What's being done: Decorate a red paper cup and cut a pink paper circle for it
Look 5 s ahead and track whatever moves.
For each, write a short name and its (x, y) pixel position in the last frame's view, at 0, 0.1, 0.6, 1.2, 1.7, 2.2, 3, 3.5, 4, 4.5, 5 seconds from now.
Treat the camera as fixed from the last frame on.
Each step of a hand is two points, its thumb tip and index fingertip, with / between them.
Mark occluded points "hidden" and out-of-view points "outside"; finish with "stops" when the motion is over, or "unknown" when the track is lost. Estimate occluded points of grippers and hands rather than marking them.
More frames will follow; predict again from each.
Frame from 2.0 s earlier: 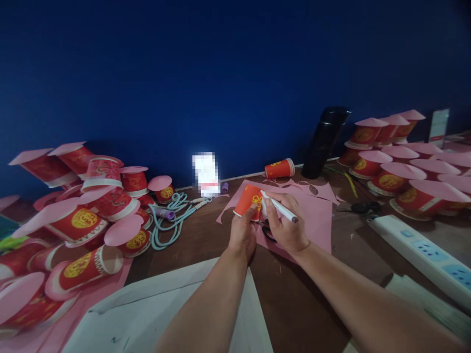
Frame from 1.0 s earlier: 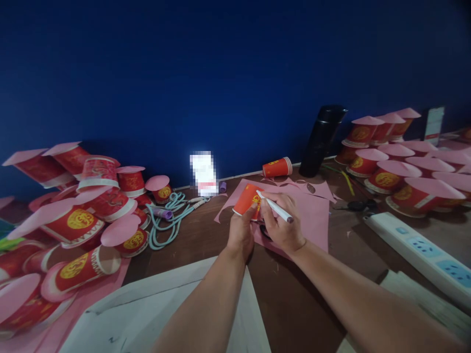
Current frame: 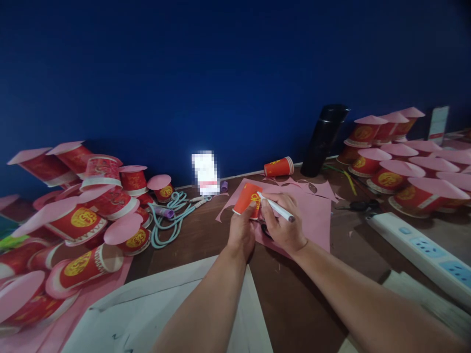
left hand: (256, 202)/(254, 197) (256, 202)/(254, 197) (258, 203)/(255, 195) (259, 204)/(256, 195) (259, 203)/(257, 196) (261, 204)/(258, 197) (263, 204)/(260, 198) (266, 205)/(263, 201) (265, 205)/(262, 201) (261, 204)/(259, 198) (261, 204)/(260, 199)

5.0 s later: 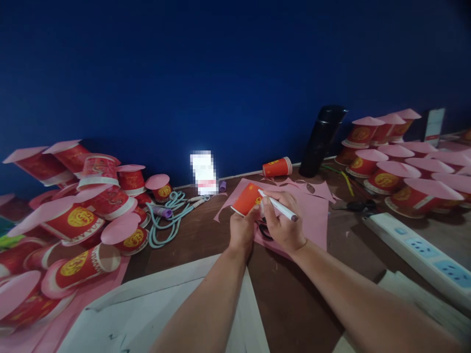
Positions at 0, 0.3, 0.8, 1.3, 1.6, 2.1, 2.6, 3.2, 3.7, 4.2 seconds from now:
red paper cup with gold emblem: (246, 200) (249, 201) (247, 200) (246, 200) (247, 200) (246, 200) (246, 198) (245, 199) (252, 206) (258, 201)
left hand: (259, 204)/(257, 199) (264, 206)/(260, 200) (261, 205)/(257, 199) (260, 203)/(256, 196) (262, 204)/(259, 200) (253, 201)/(252, 194) (248, 200)/(250, 194) (242, 200)/(243, 196) (244, 199)/(250, 198) (272, 213)/(270, 204)
right hand: (266, 201)/(263, 194) (268, 200)/(265, 193) (268, 200)/(265, 192) (266, 201)/(263, 194) (267, 200)/(263, 192) (269, 198)/(265, 186) (265, 201)/(263, 189) (263, 204)/(260, 190) (265, 194)/(266, 185) (268, 190)/(270, 185)

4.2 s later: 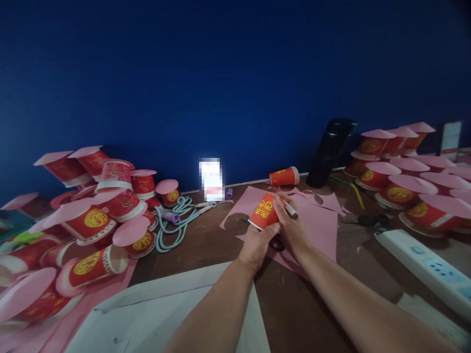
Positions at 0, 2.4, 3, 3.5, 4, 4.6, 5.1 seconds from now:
red paper cup with gold emblem: (265, 211) (251, 210) stops
white marker pen: (289, 209) (284, 220) (282, 221) (284, 220) (288, 218) stops
left hand: (280, 224)/(277, 215) (262, 213)/(260, 207) (261, 212)/(259, 206) (261, 212)/(258, 206) (266, 213)/(263, 210) stops
right hand: (276, 201)/(278, 195) (273, 215)/(269, 208) (271, 218)/(267, 211) (272, 216)/(269, 208) (277, 214)/(273, 205) (277, 214)/(274, 206) (275, 214)/(271, 208)

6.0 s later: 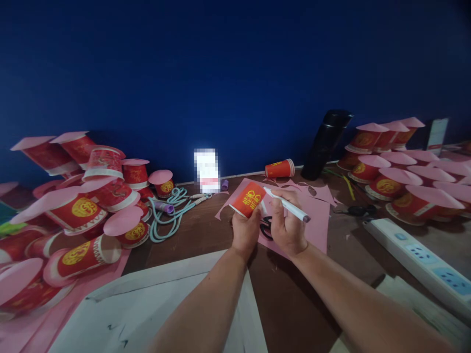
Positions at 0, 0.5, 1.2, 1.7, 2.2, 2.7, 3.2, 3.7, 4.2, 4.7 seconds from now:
red paper cup with gold emblem: (247, 199) (246, 199) (244, 195) (264, 199) (282, 191) (275, 192) (248, 187) (243, 189) stops
white marker pen: (288, 206) (287, 208) (281, 200) hidden hidden hidden (294, 190) (275, 210) (318, 208) (279, 204)
left hand: (261, 205)/(261, 202) (260, 204)/(260, 202) (251, 205)/(250, 200) (281, 219)/(283, 208) (281, 214)/(285, 211) (268, 207)/(266, 209) (244, 200)/(243, 200) stops
right hand: (275, 202)/(270, 194) (274, 204)/(271, 194) (271, 197)/(269, 189) (282, 184)/(266, 188) (300, 177)/(278, 183) (299, 177)/(283, 178) (282, 185)/(282, 180) (257, 218)/(265, 203) (302, 211)/(299, 201) (266, 207)/(272, 198)

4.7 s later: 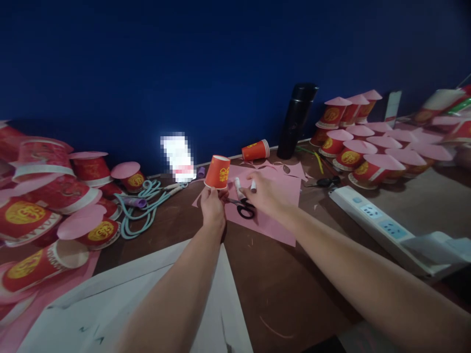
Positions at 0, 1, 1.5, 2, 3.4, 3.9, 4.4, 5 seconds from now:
red paper cup with gold emblem: (218, 173) (217, 172) (217, 172) (214, 166) (210, 179) (225, 177) (228, 188) (228, 190)
white marker pen: (254, 184) (247, 188) (253, 202) (261, 219) (287, 176) (249, 173) (246, 177) (244, 178)
black-handled scissors: (243, 207) (238, 205) (300, 174) (288, 171) stops
pink paper sheet with round cutouts: (265, 213) (265, 213) (265, 213) (260, 194) (277, 205) stops
left hand: (217, 186)/(215, 186) (216, 186)/(215, 186) (216, 186)/(216, 185) (210, 182)/(212, 185) (199, 196)/(199, 197) (209, 189)/(212, 191) (204, 193)/(203, 185) (202, 194)/(203, 185)
right hand: (241, 189)/(247, 179) (246, 208)/(243, 201) (302, 182)/(305, 174) (265, 228)/(257, 222) (266, 187)/(268, 170) (230, 179)/(242, 163) (230, 190)/(238, 171) (230, 195)/(235, 176)

